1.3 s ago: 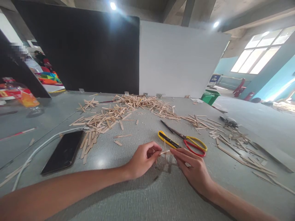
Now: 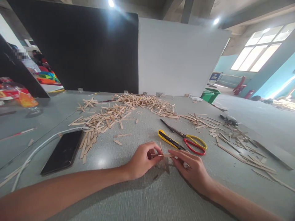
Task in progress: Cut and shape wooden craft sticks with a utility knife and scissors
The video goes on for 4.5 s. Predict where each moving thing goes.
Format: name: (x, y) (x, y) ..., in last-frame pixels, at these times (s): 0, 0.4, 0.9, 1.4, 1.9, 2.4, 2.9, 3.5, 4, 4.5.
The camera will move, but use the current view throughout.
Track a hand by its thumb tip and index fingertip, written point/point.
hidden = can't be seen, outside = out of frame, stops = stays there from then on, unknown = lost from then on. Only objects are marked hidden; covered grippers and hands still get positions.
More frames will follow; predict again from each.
crossed wooden stick star: (165, 157) (166, 158) (186, 171) hidden hidden hidden hidden hidden hidden hidden
bunch of wooden stick pieces: (88, 140) (88, 140) (88, 140) (88, 140) (88, 140) (88, 140) (97, 141) (105, 143) (121, 149) (122, 150)
left hand: (166, 157)/(162, 158) (166, 156)/(161, 156) (164, 154)/(162, 155) (161, 152)/(161, 155) (160, 158)/(161, 161) (111, 109)/(108, 106) unknown
right hand: (174, 159)/(167, 155) (177, 159)/(173, 162) (194, 144)/(190, 161) (186, 144)/(192, 129) (178, 149)/(175, 139) (177, 151)/(175, 141) (178, 151)/(177, 139) stops

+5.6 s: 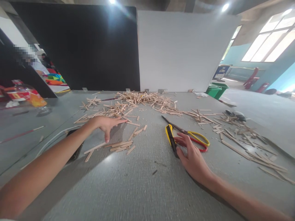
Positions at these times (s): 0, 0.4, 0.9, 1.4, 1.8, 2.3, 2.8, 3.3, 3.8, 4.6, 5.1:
bunch of wooden stick pieces: (122, 145) (122, 145) (122, 146) (125, 149) (125, 150) (126, 149) (127, 150) (129, 145) (123, 143) stops
flat wooden craft stick: hidden hidden hidden (131, 153) (132, 170) stops
left hand: (106, 144)/(127, 119) (138, 132)/(139, 122) (121, 148)/(123, 145) (139, 139)/(144, 141) (130, 152)/(130, 151) (130, 124)/(132, 124) (127, 153)/(128, 151) (126, 152)/(123, 150) (130, 118)/(134, 113) (143, 126)/(146, 127) (130, 138)/(133, 137)

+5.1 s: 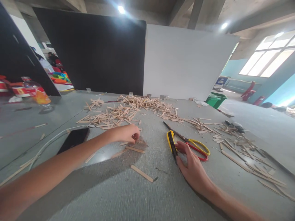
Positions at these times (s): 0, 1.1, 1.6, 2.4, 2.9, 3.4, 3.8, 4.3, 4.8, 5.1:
flat wooden craft stick: (142, 173) (142, 173) (142, 173) (142, 173) (145, 174) (155, 199) outside stops
small stack of wooden craft sticks: hidden hidden hidden (155, 190) (155, 190) (155, 190) (154, 185) (158, 184) (158, 181) (170, 155)
thin wooden craft stick: hidden hidden hidden hidden (148, 166) (152, 157) (155, 151) (156, 150) (161, 162) (153, 144)
short wooden craft stick: hidden (136, 143) (137, 142) (156, 156) (156, 156) (156, 156) (156, 156) (160, 154) (161, 169) hidden
left hand: (134, 142)/(136, 141) (125, 148)/(126, 146) (126, 145)/(124, 148) (142, 169)/(140, 171) (140, 172)/(139, 171) unknown
right hand: (179, 156)/(177, 144) (178, 156)/(175, 145) (177, 157)/(175, 145) (178, 157)/(175, 145) (178, 156)/(175, 145) (181, 159)/(175, 149) (167, 216)/(162, 202) (169, 179)/(167, 184) (169, 175)/(166, 181) (174, 156)/(175, 162)

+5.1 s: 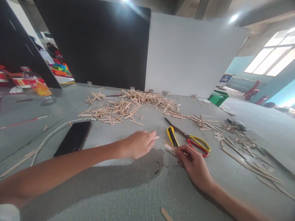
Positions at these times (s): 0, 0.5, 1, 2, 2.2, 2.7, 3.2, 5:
small stack of wooden craft sticks: (171, 150) (172, 144) (172, 144) (171, 145) stops
thin wooden craft stick: (155, 138) (160, 187) (164, 182) (172, 181) (169, 171) (160, 151) (145, 129) hidden
left hand: (155, 141)/(152, 147) (152, 190)/(148, 195) (145, 182)/(149, 186) (160, 176)/(162, 178) (149, 176)/(157, 177) (148, 149)/(151, 154) (140, 130)/(140, 134) (134, 124)/(135, 119)

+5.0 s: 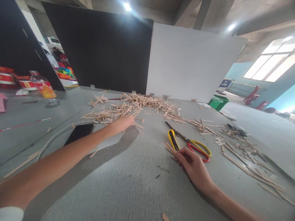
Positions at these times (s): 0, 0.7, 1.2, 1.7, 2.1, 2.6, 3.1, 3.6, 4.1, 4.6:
small stack of wooden craft sticks: (171, 150) (174, 150) (173, 149) (175, 149) (176, 149) (175, 147) (175, 147) (176, 147) (169, 161) (167, 171)
thin wooden craft stick: hidden (168, 174) (160, 143) (160, 139) (160, 136) (159, 133) (157, 134) (154, 134) (147, 145) (147, 145)
left hand: (136, 127)/(136, 123) (152, 168)/(157, 173) (149, 145)/(153, 144) (149, 125)/(149, 120) (142, 136)/(141, 135) (155, 133)/(154, 129) unknown
right hand: (175, 153)/(176, 158) (178, 151)/(178, 157) (179, 152)/(178, 157) (181, 152)/(180, 158) (182, 152)/(181, 157) (181, 151)/(180, 157) (181, 151)/(180, 157) (181, 150)/(180, 155) (176, 164)/(173, 169) (179, 153)/(174, 156)

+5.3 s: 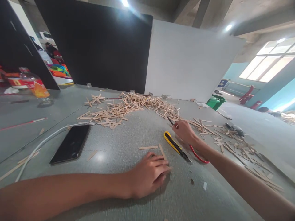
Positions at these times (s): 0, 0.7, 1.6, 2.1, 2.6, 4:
black pen: (171, 122) hidden (189, 163) (195, 169) (199, 180) (191, 170)
small stack of wooden craft sticks: (169, 169) (173, 176) (168, 172) (171, 173) (171, 172) (167, 169)
left hand: (166, 176)/(173, 174) (166, 178)/(170, 178) (162, 170)/(165, 173) (162, 172)/(168, 176) (160, 173)/(163, 175) (162, 172)/(164, 175)
right hand: (171, 125)/(172, 123) (180, 155)/(180, 161) (183, 156)/(174, 150) (178, 156)/(173, 155) (174, 162)/(173, 164) (167, 165)/(176, 175)

